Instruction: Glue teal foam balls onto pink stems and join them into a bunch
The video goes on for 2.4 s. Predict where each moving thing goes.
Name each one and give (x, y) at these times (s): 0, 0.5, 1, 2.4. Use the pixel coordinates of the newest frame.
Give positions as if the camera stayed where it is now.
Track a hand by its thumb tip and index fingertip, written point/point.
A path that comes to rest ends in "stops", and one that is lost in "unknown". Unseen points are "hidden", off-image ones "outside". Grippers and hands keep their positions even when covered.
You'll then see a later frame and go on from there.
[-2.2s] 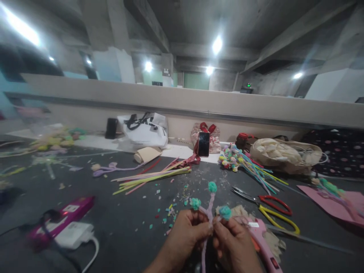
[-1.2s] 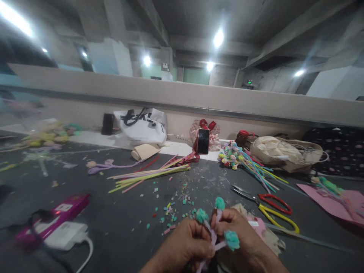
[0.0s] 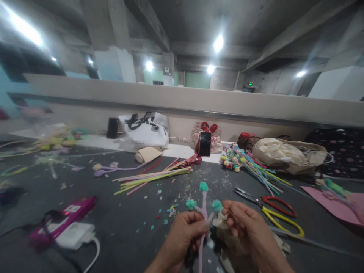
pink stem bunch with teal balls: (205, 220) (202, 217) (199, 232) (177, 260)
left hand: (209, 224)/(206, 232) (208, 222)/(207, 221) (205, 246)/(201, 240) (193, 258)/(201, 252)
right hand: (228, 206)/(221, 206) (203, 238)/(201, 235) (196, 269)/(189, 266) outside

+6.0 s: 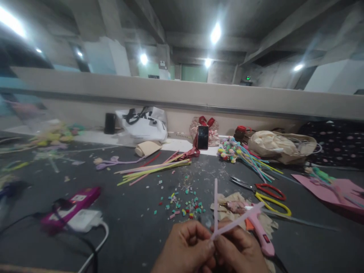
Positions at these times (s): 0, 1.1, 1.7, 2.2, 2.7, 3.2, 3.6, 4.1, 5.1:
pink stem bunch with teal balls: (215, 235) (203, 233) (213, 253) (208, 235) (206, 231) (211, 236) (210, 225) (201, 225) (207, 225)
left hand: (220, 240)/(211, 246) (203, 237)/(199, 249) (213, 269)/outside unknown
right hand: (213, 235)/(210, 238) (209, 243)/(200, 231) (209, 253)/(211, 260) (212, 231)/(220, 250) unknown

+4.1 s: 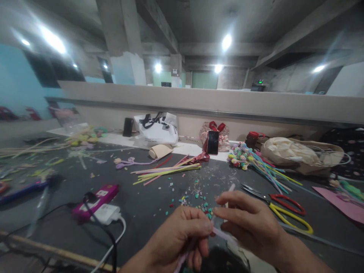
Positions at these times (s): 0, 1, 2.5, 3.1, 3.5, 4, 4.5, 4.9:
pink stem bunch with teal balls: (214, 229) (220, 229) (221, 243) (216, 244) (219, 239) (215, 227) (219, 239) (222, 229)
left hand: (214, 226)/(213, 236) (216, 235)/(216, 245) (223, 244)/(219, 257) (215, 241)/(211, 250) (217, 245)/(215, 255) (215, 226)/(213, 239) (218, 236)/(214, 244) (216, 237)/(218, 253)
right hand: (227, 228)/(216, 220) (218, 230)/(227, 250) (224, 237)/(226, 272) (225, 248)/(217, 236) (222, 240)/(226, 253) (222, 218)/(228, 234) (223, 239)/(217, 239) (220, 233)/(232, 248)

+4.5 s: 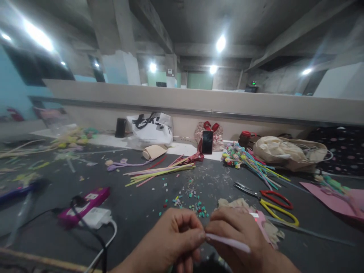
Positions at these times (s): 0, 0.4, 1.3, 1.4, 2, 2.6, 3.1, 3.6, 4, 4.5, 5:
pink stem bunch with teal balls: (208, 236) (212, 226) (217, 221) (219, 215) (215, 211) (222, 205) (217, 209) (224, 202) (217, 204) (228, 203) (220, 199)
left hand: (207, 233)/(204, 241) (206, 234)/(208, 250) (212, 225)/(214, 235) (213, 223)/(217, 236) (214, 209)/(213, 217) (217, 213)/(222, 225) (218, 210)/(215, 216) (220, 215)/(223, 224) (219, 206)/(217, 213) (221, 212)/(224, 220) (221, 201)/(220, 208)
right hand: (212, 236)/(206, 236) (210, 230)/(221, 244) (217, 223)/(218, 233) (217, 217)/(223, 237) (230, 209)/(220, 196) (218, 204)/(225, 229) (231, 205)/(221, 194) (222, 205)/(235, 225) (235, 193)/(227, 191) (228, 207)/(233, 223) (237, 202)/(232, 192)

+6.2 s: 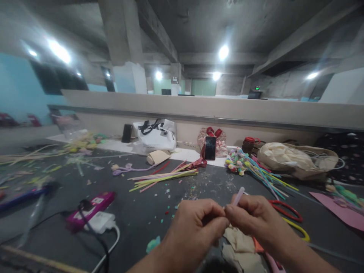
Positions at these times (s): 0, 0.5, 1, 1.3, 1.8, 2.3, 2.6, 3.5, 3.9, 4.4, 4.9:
pink stem bunch with teal balls: (232, 208) (228, 214) (234, 209) (226, 207) (228, 215) (232, 209) (232, 207) (232, 204) (241, 206) (238, 212) (244, 216)
left hand: (227, 221)/(231, 230) (225, 215)/(225, 219) (230, 218)/(233, 226) (228, 207)/(226, 216) (228, 215)/(226, 221) (231, 211)/(230, 219) (232, 210)/(230, 217) (233, 204)/(233, 213) (236, 215)/(244, 226) (238, 214)/(239, 222) (241, 224)/(248, 227)
right hand: (224, 210)/(239, 230) (239, 222)/(229, 206) (231, 208)/(240, 226) (237, 207)/(233, 200) (235, 219)/(232, 221) (234, 200)/(237, 210) (242, 213)/(234, 206) (246, 204)/(236, 189) (239, 208)/(249, 226) (249, 218)/(240, 203) (240, 205)/(264, 227)

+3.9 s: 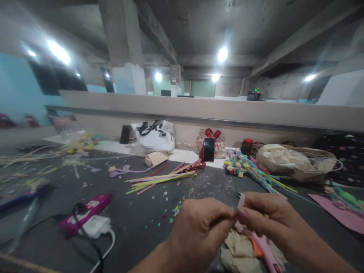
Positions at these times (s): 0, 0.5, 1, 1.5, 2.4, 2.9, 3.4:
pink stem bunch with teal balls: (238, 210) (236, 216) (242, 221) (238, 215) (238, 218) (242, 226) (227, 233)
left hand: (234, 219)/(241, 231) (236, 218)/(237, 226) (239, 229)/(245, 232) (238, 216)/(239, 227) (238, 220)/(239, 231) (242, 236)/(253, 242) (226, 247)/(237, 269)
right hand: (237, 212)/(247, 230) (247, 223)/(237, 207) (238, 209)/(262, 232) (251, 221)/(241, 212) (251, 221)/(243, 215) (255, 214)/(267, 235) (261, 191)/(279, 206)

